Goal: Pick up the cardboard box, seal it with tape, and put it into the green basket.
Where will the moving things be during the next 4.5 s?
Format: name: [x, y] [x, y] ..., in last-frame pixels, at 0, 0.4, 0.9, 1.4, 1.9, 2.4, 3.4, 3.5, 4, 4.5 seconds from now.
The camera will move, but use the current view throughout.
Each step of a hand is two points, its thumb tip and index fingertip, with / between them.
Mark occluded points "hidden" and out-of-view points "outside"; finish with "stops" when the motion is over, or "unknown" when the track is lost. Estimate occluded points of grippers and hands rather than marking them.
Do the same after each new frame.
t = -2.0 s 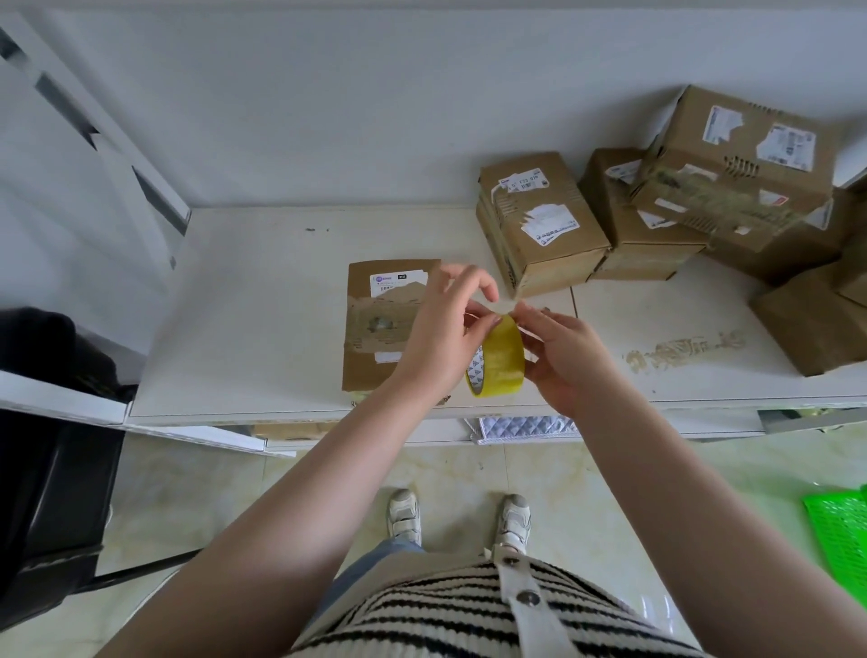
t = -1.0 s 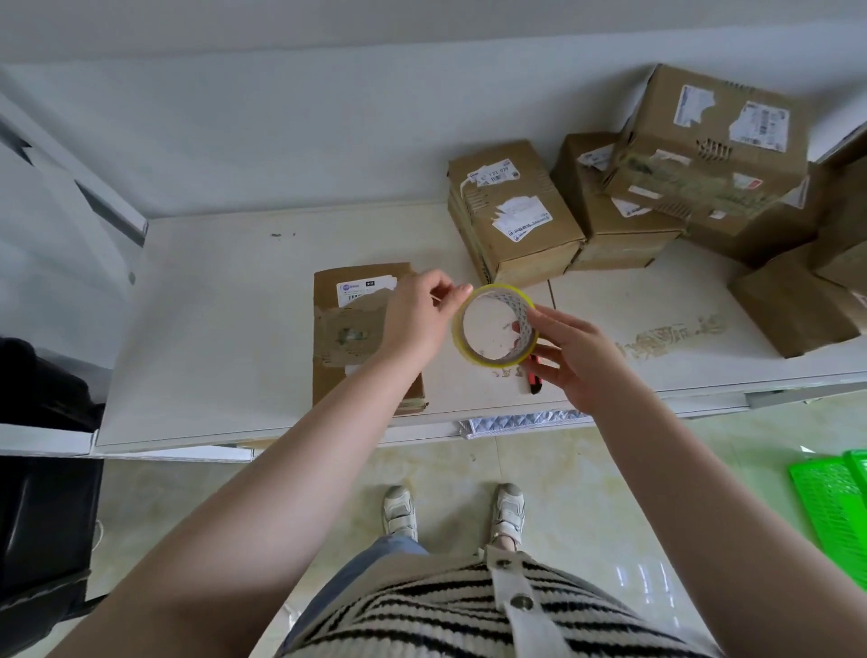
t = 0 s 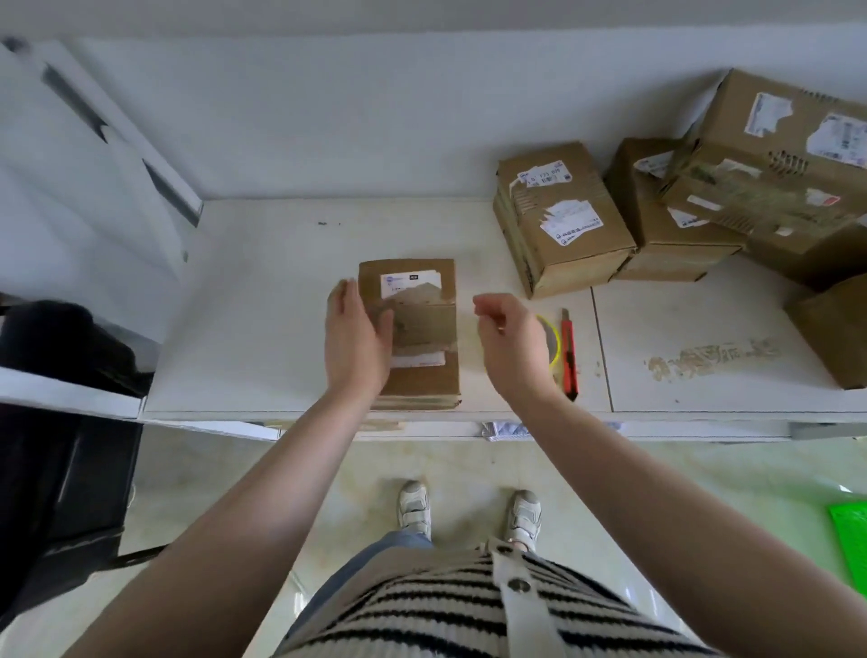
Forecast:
taped cardboard box with labels: [410, 331] [413, 330] [416, 331] [407, 325] [418, 324] [391, 310] [584, 382] [600, 424] [682, 493] outside
left hand: [384, 306]/[352, 277] [387, 330]/[367, 329] [430, 299]/[404, 251] [420, 289]/[379, 247] [406, 304]/[362, 277] [351, 296]/[373, 297] [590, 388]/[594, 341] [632, 445]/[634, 357] [741, 517]/[754, 422] outside
right hand: [492, 318]/[477, 300] [434, 333]/[446, 317] [444, 320]/[441, 336] [440, 304]/[433, 298] [409, 310]/[438, 310] [431, 298]/[435, 281] [628, 383]/[745, 323] [657, 426]/[779, 312] [757, 526]/[766, 450] outside

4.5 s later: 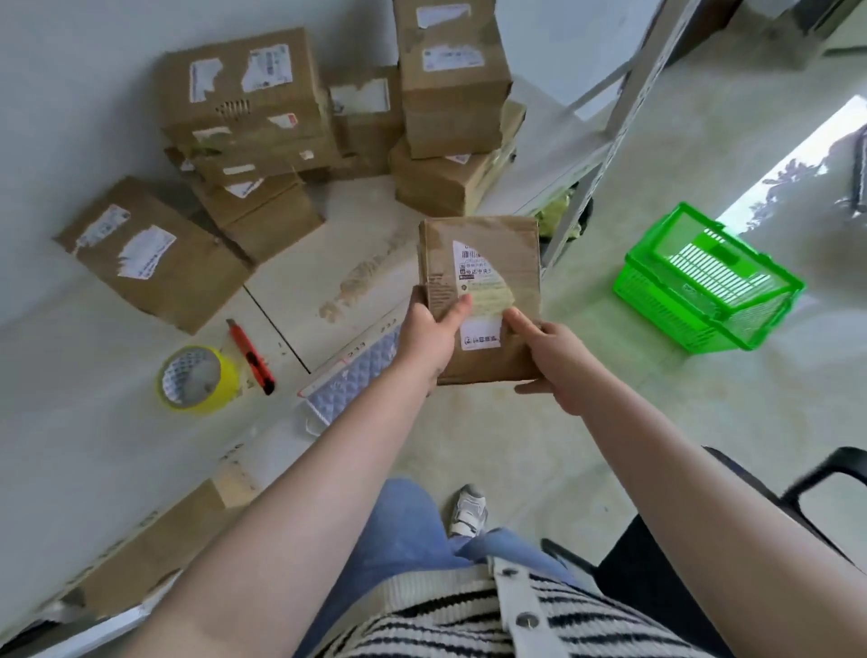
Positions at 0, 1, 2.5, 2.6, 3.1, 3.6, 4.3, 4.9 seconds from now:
taped cardboard box with labels: [480, 298] [753, 215] [744, 216] [718, 236] [669, 270] [666, 272] [683, 254] [683, 254]
left hand: [470, 291]/[448, 292] [746, 202]/[717, 212] [739, 209]/[721, 208] [713, 229]/[697, 229] [666, 261]/[655, 262] [665, 260]/[652, 259] [754, 176]/[758, 174] [738, 131]/[747, 124]
right hand: [504, 309]/[500, 333] [754, 228]/[748, 237] [750, 216]/[748, 224] [724, 236]/[723, 242] [673, 270]/[673, 277] [670, 271]/[673, 287] [778, 184]/[782, 183] [780, 131]/[784, 131]

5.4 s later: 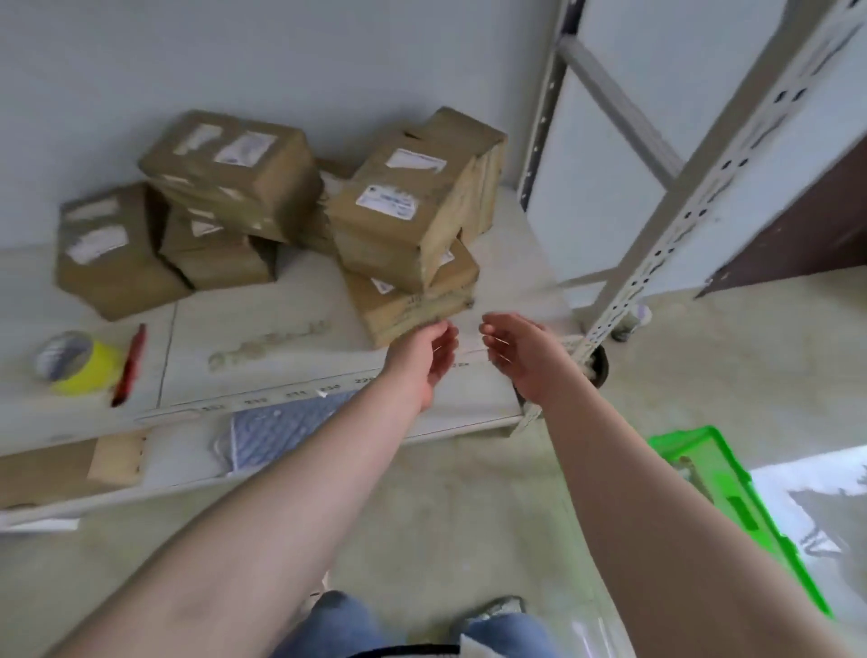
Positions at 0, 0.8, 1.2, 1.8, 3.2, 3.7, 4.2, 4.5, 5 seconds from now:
yellow tape roll: [77, 364] [77, 364] [77, 364] [77, 364] [77, 364] [77, 364] [75, 358] [79, 350] outside
cardboard box with a hole and torn labels: [115, 250] [115, 250] [107, 249] outside outside outside outside outside outside
left hand: [444, 326]/[448, 325] [10, 269]/[11, 281] [25, 254]/[36, 278] outside outside outside outside outside outside
right hand: [483, 321]/[484, 319] [94, 243]/[124, 252] [94, 238]/[138, 250] outside outside outside outside/[22, 355] [17, 357]/[23, 360] outside

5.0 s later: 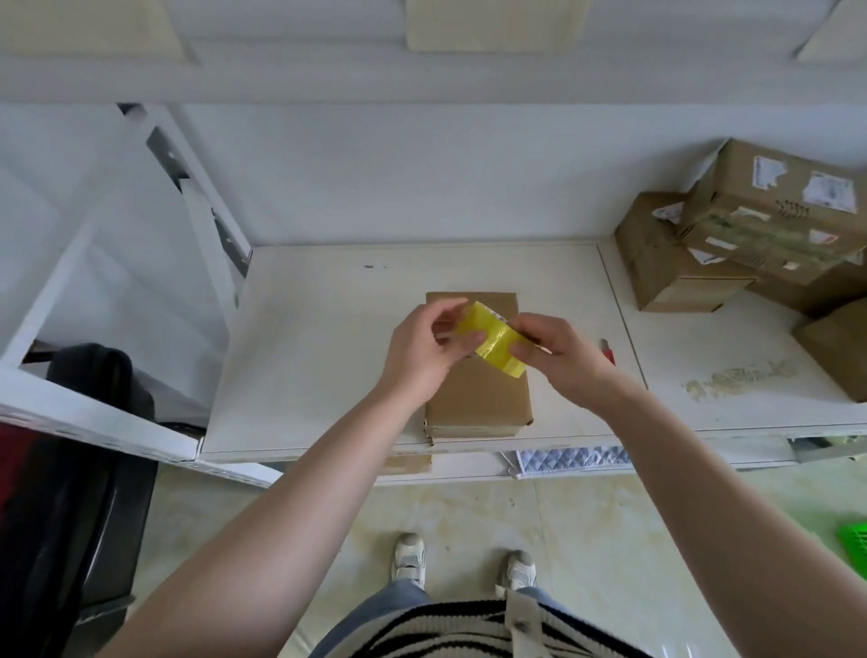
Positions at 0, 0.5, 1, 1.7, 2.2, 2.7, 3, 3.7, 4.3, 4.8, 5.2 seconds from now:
yellow tape roll: [493, 339] [481, 350] [504, 337] [500, 335] [542, 333] [536, 342] [536, 342] [533, 344] [554, 343] [570, 357] [560, 368]
left hand: [484, 330]/[467, 301] [446, 330]/[446, 320] [434, 324]/[443, 318] [434, 318]/[440, 314] [414, 299]/[410, 298] [419, 333]/[416, 331] [424, 335]/[419, 334] [419, 332]/[412, 345] [424, 331]/[427, 358] [429, 330]/[431, 358] [434, 330]/[432, 363]
right hand: [512, 347]/[505, 352] [501, 353]/[491, 354] [487, 335]/[497, 340] [483, 331]/[495, 338] [498, 303]/[543, 319] [482, 311]/[519, 310] [487, 310]/[524, 312] [487, 314]/[524, 325] [508, 312]/[548, 329] [515, 329]/[556, 337] [512, 336]/[549, 352]

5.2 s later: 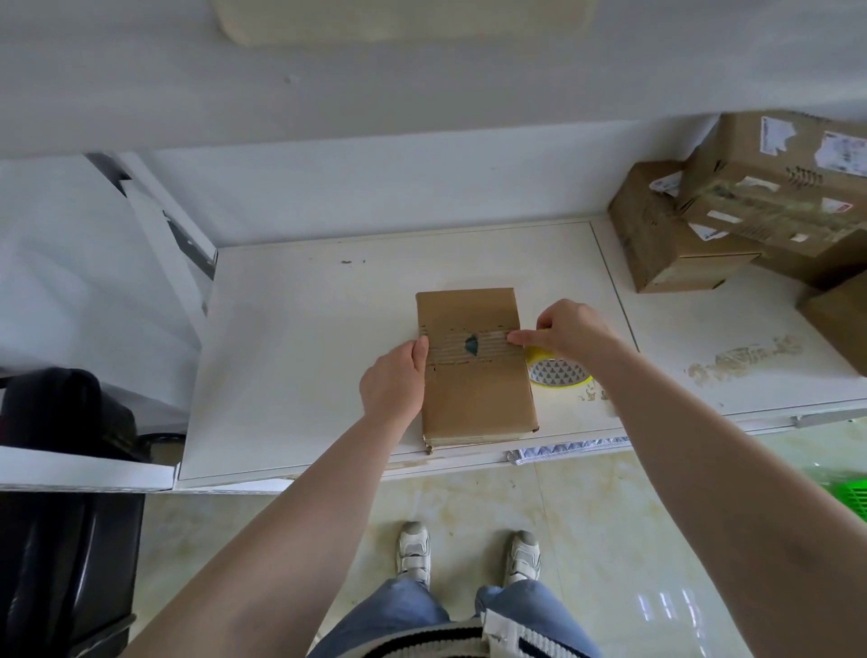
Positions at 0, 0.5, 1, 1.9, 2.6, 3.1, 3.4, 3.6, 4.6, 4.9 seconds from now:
yellow tape roll: [557, 364] [559, 365] [558, 365] [553, 364] [555, 364] [546, 356] [523, 348] [518, 346] [502, 327] [509, 327]
cardboard box with a hole and torn labels: [475, 364] [476, 365] [475, 365] [474, 364] [474, 362] [460, 362] [447, 360] [443, 359] [457, 358] [449, 357]
left hand: [418, 334]/[420, 369] [414, 340]/[415, 372] [430, 325]/[413, 332] [492, 323]/[468, 277] [497, 320]/[476, 275] [505, 336]/[461, 280] [487, 324]/[427, 272] [481, 327]/[421, 274] [435, 316]/[434, 317] [412, 321]/[419, 322]
right hand: [504, 334]/[544, 349] [506, 334]/[545, 349] [505, 335]/[544, 349] [506, 333]/[542, 348] [503, 333]/[540, 350] [523, 319]/[535, 341] [491, 309]/[528, 328] [495, 309]/[530, 330] [452, 297]/[479, 298] [443, 309]/[492, 305]

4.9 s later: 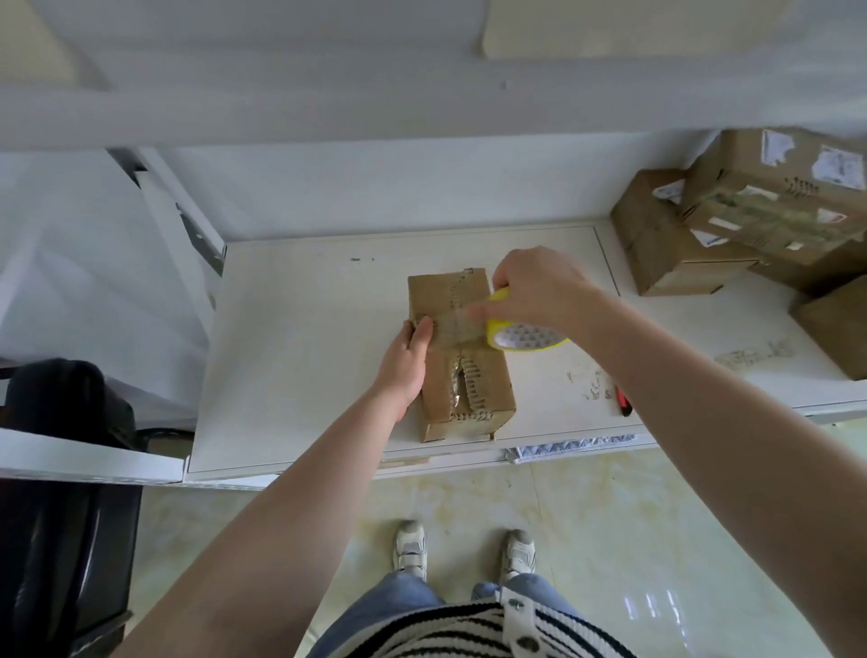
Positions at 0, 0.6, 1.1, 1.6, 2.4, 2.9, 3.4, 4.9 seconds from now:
yellow tape roll: [524, 324] [542, 349] [535, 350] [504, 340] [504, 319] [544, 321] [550, 347] [525, 330]
cardboard box with a hole and torn labels: [459, 354] [462, 353] [465, 355] [432, 354] [472, 346] [464, 351] [469, 351] [443, 350]
left hand: [426, 318]/[431, 319] [443, 310]/[435, 319] [486, 305]/[418, 279] [470, 315]/[375, 283] [443, 317]/[446, 321] [419, 326]/[434, 339] [428, 327]/[439, 340] [444, 307]/[396, 300]
right hand: [460, 306]/[507, 303] [480, 322]/[530, 330] [482, 319]/[527, 331] [467, 313]/[498, 327] [456, 289]/[492, 302] [477, 308]/[524, 299] [497, 326]/[536, 334] [479, 301]/[523, 311]

